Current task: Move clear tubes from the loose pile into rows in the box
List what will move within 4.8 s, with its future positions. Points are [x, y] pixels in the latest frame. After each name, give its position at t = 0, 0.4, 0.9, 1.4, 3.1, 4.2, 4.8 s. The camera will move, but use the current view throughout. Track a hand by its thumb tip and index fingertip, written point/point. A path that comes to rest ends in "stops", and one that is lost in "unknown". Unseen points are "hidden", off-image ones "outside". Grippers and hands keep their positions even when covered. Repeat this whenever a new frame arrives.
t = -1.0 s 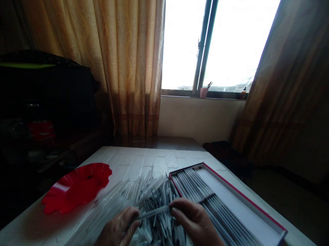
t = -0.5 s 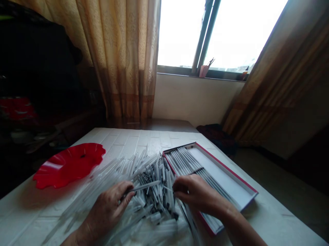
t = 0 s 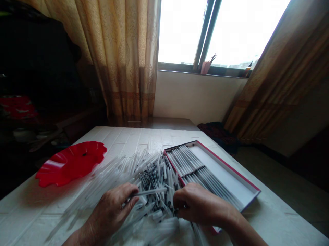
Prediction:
clear pen tube: [147, 193] [150, 196] [137, 173] hidden hidden hidden hidden
thin black pen refill: hidden [154, 196] [176, 161] hidden hidden hidden hidden
left hand: [138, 196]/[139, 192] [138, 198]/[140, 196] [124, 181]/[125, 178] [125, 182]/[133, 177] [90, 213]/[80, 234] [119, 192]/[130, 184] [127, 185]/[132, 176]
right hand: [184, 215]/[179, 216] [172, 195]/[168, 200] [189, 160]/[187, 163] [173, 183]/[169, 188] [158, 204]/[165, 208] [209, 153]/[202, 150] [182, 172]/[178, 173]

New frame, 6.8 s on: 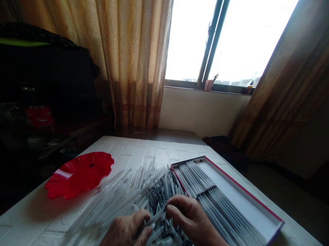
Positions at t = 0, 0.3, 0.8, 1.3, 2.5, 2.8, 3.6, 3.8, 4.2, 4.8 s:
clear pen tube: [152, 220] [152, 218] [151, 215] [154, 208] [155, 205] [156, 205] [151, 204] [156, 211] [158, 213] hidden
thin black pen refill: hidden hidden hidden hidden hidden hidden hidden hidden [162, 212] [186, 180]
left hand: [149, 229]/[147, 231] [148, 227]/[145, 237] [148, 224]/[143, 229] [144, 215]/[142, 216] [144, 214]/[146, 207] [142, 211]/[142, 221] [141, 211]/[140, 219] [144, 217]/[142, 226] [145, 221]/[144, 226] [132, 197]/[136, 194]
right hand: [165, 207]/[166, 217] [166, 208]/[164, 215] [169, 205]/[165, 210] [172, 197]/[169, 203] [177, 193]/[172, 197] [175, 196]/[171, 199] [186, 215]/[179, 217] [181, 205]/[174, 204] [176, 210]/[176, 211] [201, 180]/[198, 179]

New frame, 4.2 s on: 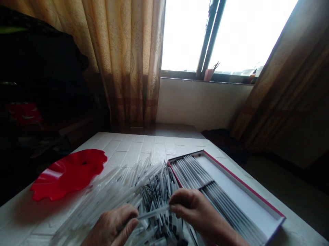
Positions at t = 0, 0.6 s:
thin black pen refill: [155, 213] [181, 177]
left hand: [137, 223]/[136, 228] [123, 198]/[128, 193]
right hand: [171, 210]/[170, 211] [197, 177]/[194, 176]

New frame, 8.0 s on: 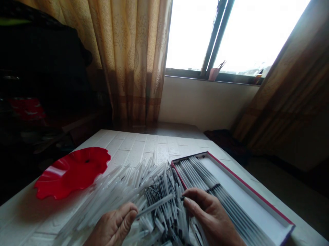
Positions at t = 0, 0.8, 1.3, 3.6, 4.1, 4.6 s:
clear pen tube: [153, 206] [156, 214] hidden hidden hidden hidden
right hand: [182, 198]/[180, 204] [179, 206]/[174, 209] [187, 194]/[187, 199] unknown

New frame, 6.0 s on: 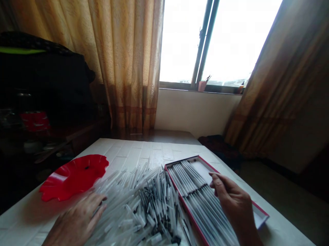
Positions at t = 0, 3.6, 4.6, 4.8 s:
left hand: [104, 207]/[106, 200] [135, 210]/[137, 209] [134, 205]/[134, 214] [133, 205]/[135, 212]
right hand: [213, 177]/[208, 175] [168, 192]/[165, 194] [172, 194]/[170, 195] [189, 218]/[185, 224]

